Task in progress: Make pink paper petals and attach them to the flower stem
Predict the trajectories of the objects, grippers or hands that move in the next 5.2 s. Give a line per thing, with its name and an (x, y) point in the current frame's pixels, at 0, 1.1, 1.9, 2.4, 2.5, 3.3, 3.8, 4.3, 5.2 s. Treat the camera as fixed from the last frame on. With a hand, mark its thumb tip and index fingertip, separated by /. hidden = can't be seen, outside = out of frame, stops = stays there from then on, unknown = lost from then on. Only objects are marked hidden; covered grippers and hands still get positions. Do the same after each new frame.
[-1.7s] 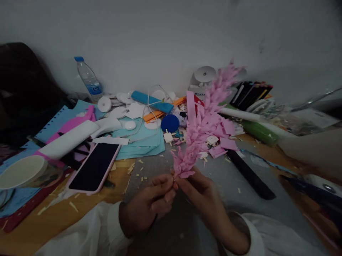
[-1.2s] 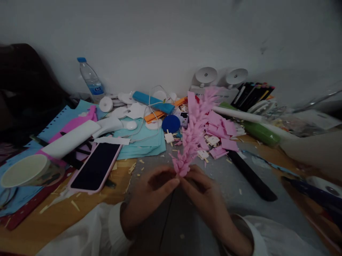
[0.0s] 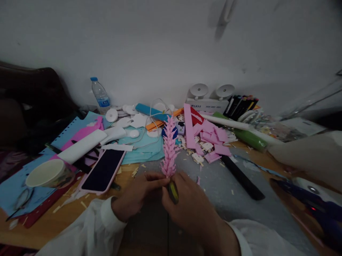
pink paper flower stem: (169, 151) (161, 147) (160, 147) (161, 147) (161, 147) (161, 147) (162, 152) (163, 153) (165, 153)
yellowish tape roll: (173, 191) (158, 184) (157, 183) (157, 184) (157, 183) (158, 184) (157, 189) hidden hidden
black utility knife: (242, 178) (241, 173) (248, 178) (247, 178) (239, 164) (200, 153) (199, 180) (183, 203) (188, 207)
left hand: (171, 180)/(170, 182) (154, 175)/(152, 179) (155, 173)/(151, 181) (157, 174)/(152, 183) (157, 174)/(153, 183) (158, 175)/(154, 184) (158, 183)/(154, 190) (158, 186)/(156, 191) (159, 186)/(159, 190)
right hand: (168, 188)/(167, 186) (245, 180)/(244, 174) (250, 177)/(259, 168) (226, 169)/(224, 172) (217, 157)/(211, 162) (190, 151)/(185, 151) (174, 184)/(180, 184) (165, 200)/(169, 202) (169, 202)/(172, 201)

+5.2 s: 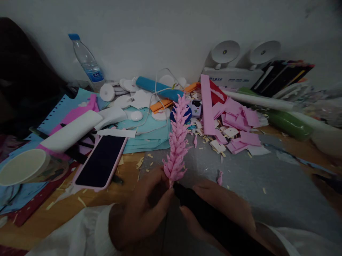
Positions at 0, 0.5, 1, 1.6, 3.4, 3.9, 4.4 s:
pink paper flower stem: (178, 142) (184, 142) (181, 139) (169, 134) (182, 138) (168, 131) (172, 131)
yellowish tape roll: hidden hidden hidden (173, 183) hidden (180, 198) (169, 192)
black utility knife: (219, 223) (232, 221) (238, 222) (274, 206) (202, 223) (250, 208) (263, 187)
left hand: (173, 187)/(172, 191) (173, 186)/(177, 190) (168, 182)/(173, 184) (164, 181)/(168, 181) (171, 194)/(177, 191) (158, 190)/(163, 178) (164, 174)/(178, 181)
right hand: (185, 205)/(190, 205) (189, 196)/(196, 196) (190, 189)/(197, 196) (214, 171)/(222, 178) (181, 214)/(182, 211) (211, 180)/(227, 174) (267, 173)/(249, 160)

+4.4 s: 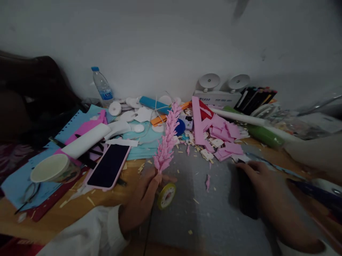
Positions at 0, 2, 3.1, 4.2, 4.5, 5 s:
pink paper flower stem: (168, 140) (208, 151) (147, 125) stops
yellowish tape roll: (167, 196) hidden (193, 200) stops
black utility knife: (247, 191) (271, 204) (268, 191) (273, 185) stops
small twisted pink petal: (208, 183) (208, 183) (208, 183) (208, 183) (201, 168) (189, 178)
left hand: (161, 173)/(173, 180) (188, 233)/(199, 222) (130, 148)/(129, 143) unknown
right hand: (247, 177)/(233, 166) (212, 255)/(185, 223) (272, 198)/(274, 189) (230, 192)/(214, 184) (206, 170)/(200, 170) (196, 184)/(189, 176)

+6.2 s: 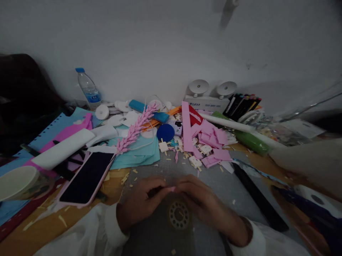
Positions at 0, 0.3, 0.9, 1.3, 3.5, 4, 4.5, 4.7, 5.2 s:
small twisted pink petal: (172, 189) (162, 167) (160, 172) hidden hidden hidden hidden hidden hidden
small pink paper rectangle: (197, 153) (197, 153) (200, 151) (174, 186) hidden (151, 194) (150, 178) (150, 177) (148, 183)
white tissue strip: (102, 149) (102, 149) (102, 149) (102, 149) (97, 140) (172, 190) (164, 179) (164, 178) (162, 197)
pile of pink paper pieces: (212, 135) (212, 135) (212, 135) (212, 135) (212, 135) (212, 135) (206, 134) (212, 126) (213, 139)
left hand: (171, 188)/(170, 196) (156, 166)/(159, 160) (157, 170)/(163, 166) (166, 193)/(168, 170) unknown
right hand: (182, 194)/(174, 195) (204, 161)/(201, 155) (205, 154)/(205, 155) (187, 191)/(185, 196) (97, 139)/(99, 136) (170, 177)/(174, 176) (202, 136)/(203, 128) (205, 130)/(205, 124) (192, 157)/(191, 142)

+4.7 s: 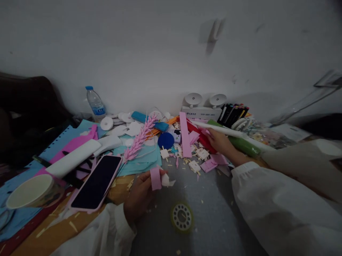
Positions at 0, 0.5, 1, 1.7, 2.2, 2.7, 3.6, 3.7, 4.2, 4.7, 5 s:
small pink paper rectangle: (156, 178) (155, 183) (169, 193) (162, 186) (171, 188) (169, 189) (173, 186) (173, 184) (175, 186) (174, 187) (181, 215)
white tissue strip: (167, 181) (166, 197) (180, 179) (184, 185) (184, 188) (178, 210) (170, 201) (170, 200) (170, 199) (166, 203) (169, 208)
pile of pink paper pieces: (208, 134) (208, 145) stops
left hand: (166, 176)/(168, 176) (165, 179)/(167, 180) (166, 186)/(171, 183) (163, 181)/(163, 174) (165, 190)/(175, 193) (167, 183)/(169, 195) (171, 189)/(174, 202) (169, 188)/(174, 198) (169, 186)/(173, 196) (173, 190)/(173, 207) (174, 193)/(175, 211)
right hand: (202, 137)/(202, 132) (191, 160)/(189, 148) (185, 181)/(185, 168) (183, 180)/(184, 174) (187, 183)/(185, 188) (184, 192)/(183, 200) (178, 205)/(170, 204) (178, 204)/(170, 201) (178, 207)/(168, 205) (174, 217)/(164, 208) (179, 196)/(174, 191)

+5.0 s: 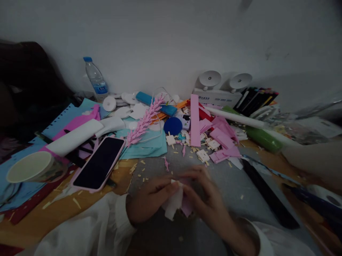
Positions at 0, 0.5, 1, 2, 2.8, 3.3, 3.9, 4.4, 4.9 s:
white tissue strip: (174, 198) (179, 186) (181, 186) (182, 187) (180, 188) (179, 189) (179, 190) (180, 188) (177, 187)
left hand: (180, 183)/(179, 201) (185, 191)/(184, 206) (184, 188)/(180, 209) (187, 195)/(185, 209) (183, 187)/(181, 207) (182, 193)/(186, 207) (184, 189)/(181, 208) (181, 190)/(181, 205) (180, 188)/(185, 200)
right hand: (185, 186)/(180, 180) (186, 181)/(187, 186) (190, 183)/(187, 186) (188, 181)/(189, 186) (188, 194)/(182, 193) (191, 195)/(181, 191) (189, 192)/(180, 191) (185, 191)/(182, 188) (188, 193)/(178, 190)

